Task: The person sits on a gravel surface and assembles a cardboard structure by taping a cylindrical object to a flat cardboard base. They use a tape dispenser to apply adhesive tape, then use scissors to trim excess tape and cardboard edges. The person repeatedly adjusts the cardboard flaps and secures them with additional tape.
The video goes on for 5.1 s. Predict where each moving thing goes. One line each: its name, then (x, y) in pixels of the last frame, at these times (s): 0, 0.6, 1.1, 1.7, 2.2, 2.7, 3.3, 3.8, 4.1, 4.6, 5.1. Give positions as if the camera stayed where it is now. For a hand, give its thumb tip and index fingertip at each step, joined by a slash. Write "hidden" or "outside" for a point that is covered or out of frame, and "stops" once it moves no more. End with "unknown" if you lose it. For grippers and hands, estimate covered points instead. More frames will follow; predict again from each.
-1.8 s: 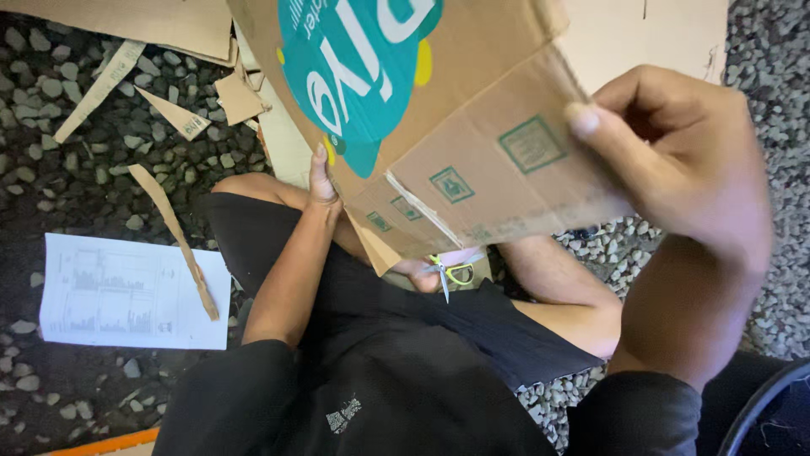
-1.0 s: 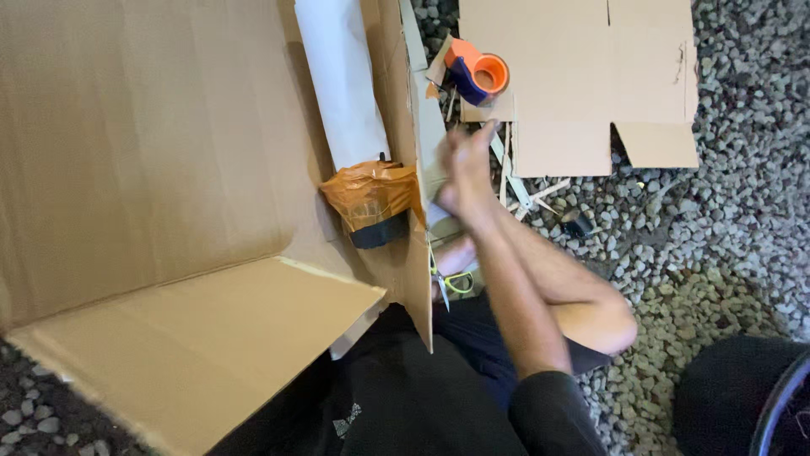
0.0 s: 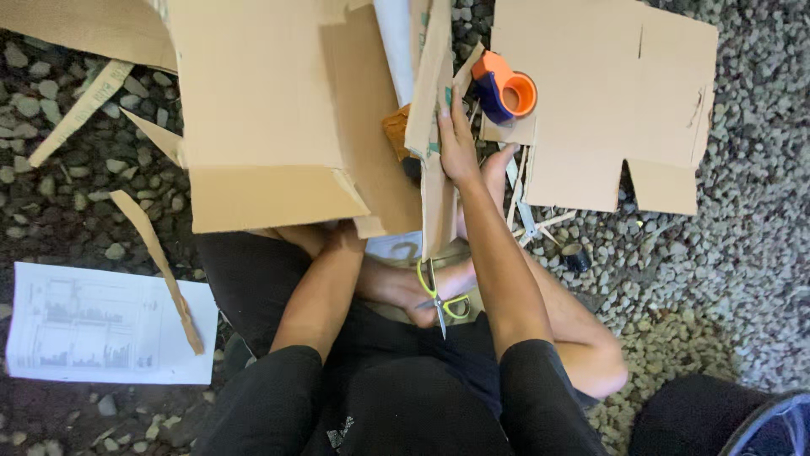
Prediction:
Riyo Water printed cardboard box: (310, 114) (296, 117) (298, 118) (276, 132) (281, 136) (337, 132) (437, 94) (479, 106) (481, 108) (436, 109) (436, 108)
white wrapped cylinder with brown tape: (400, 76) (415, 91) (413, 95) (400, 100) (404, 105) (405, 104) hidden hidden hidden hidden hidden
left hand: (364, 154)/(385, 117) (335, 160)/(344, 126) (266, 186)/(253, 136) (265, 217)/(241, 161) (291, 219)/(268, 163) (321, 216)/(334, 183) (383, 109)/(342, 71) (414, 125)/(370, 87) (387, 113)/(369, 87) (370, 140)/(337, 114) (372, 146)/(327, 121)
right hand: (441, 104)/(455, 75) (502, 131)/(505, 132) (446, 164)/(468, 149) (368, 146)/(434, 120) (373, 144)/(444, 122) (364, 143)/(439, 120) (357, 184)/(402, 125) (409, 200)/(448, 148) (400, 197)/(434, 145) (428, 200)/(460, 157) (401, 191)/(426, 148)

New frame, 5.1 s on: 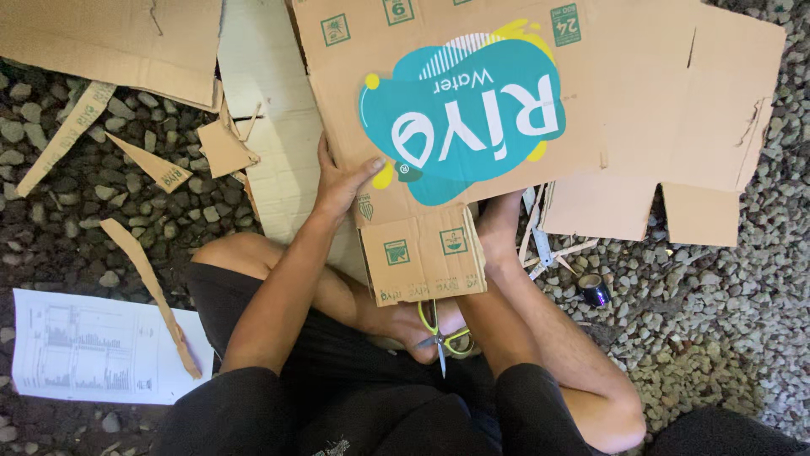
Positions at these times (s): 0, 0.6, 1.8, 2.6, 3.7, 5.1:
Riyo Water printed cardboard box: (449, 120) (446, 124) (465, 115) (439, 104) (251, 200) (196, 192)
white wrapped cylinder with brown tape: hidden hidden hidden hidden (374, 240) (331, 150)
left hand: (378, 162)/(331, 129) (379, 172)/(337, 139) (403, 162)/(354, 145) (341, 154)/(362, 143) (301, 211)/(345, 194) (312, 205)/(356, 193)
right hand: (407, 213)/(436, 165) (415, 215)/(439, 174) (419, 194)/(438, 165) (406, 172)/(425, 149) (422, 226)/(440, 196) (377, 296)/(414, 179)

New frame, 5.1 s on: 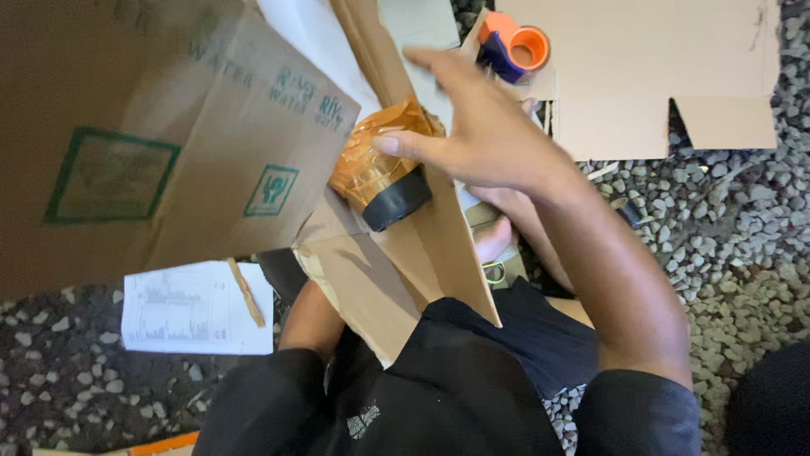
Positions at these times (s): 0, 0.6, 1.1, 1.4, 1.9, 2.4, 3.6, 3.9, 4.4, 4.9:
Riyo Water printed cardboard box: (253, 152) (261, 142) (259, 185) (309, 162) (358, 81) (356, 79) (349, 74) (346, 75) (352, 79) (355, 71)
white wrapped cylinder with brown tape: (354, 108) (371, 93) (395, 112) (416, 107) (429, 48) (407, 32) (394, 25) (391, 23) (395, 35) (412, 23)
long straight cardboard strip: hidden hidden hidden hidden (470, 52) (447, 50) (428, 29) (371, 56) (169, 131) (170, 123)
left hand: (344, 157)/(380, 146) (366, 143)/(403, 136) (352, 159)/(388, 149) (377, 184)/(408, 181) (399, 111)/(430, 107) (393, 96)/(423, 90) (395, 89)/(389, 81) (364, 109)/(361, 100) (223, 153)/(179, 145) (326, 126)/(330, 108)
right hand: (385, 149)/(400, 47) (506, 57)/(457, 11) (466, 137)/(486, 103) (462, 177)/(479, 132) (464, 62)/(481, 32) (445, 63)/(465, 42) (407, 122)/(446, 57) (412, 118)/(449, 53) (418, 115)/(450, 54) (435, 104)/(467, 47)

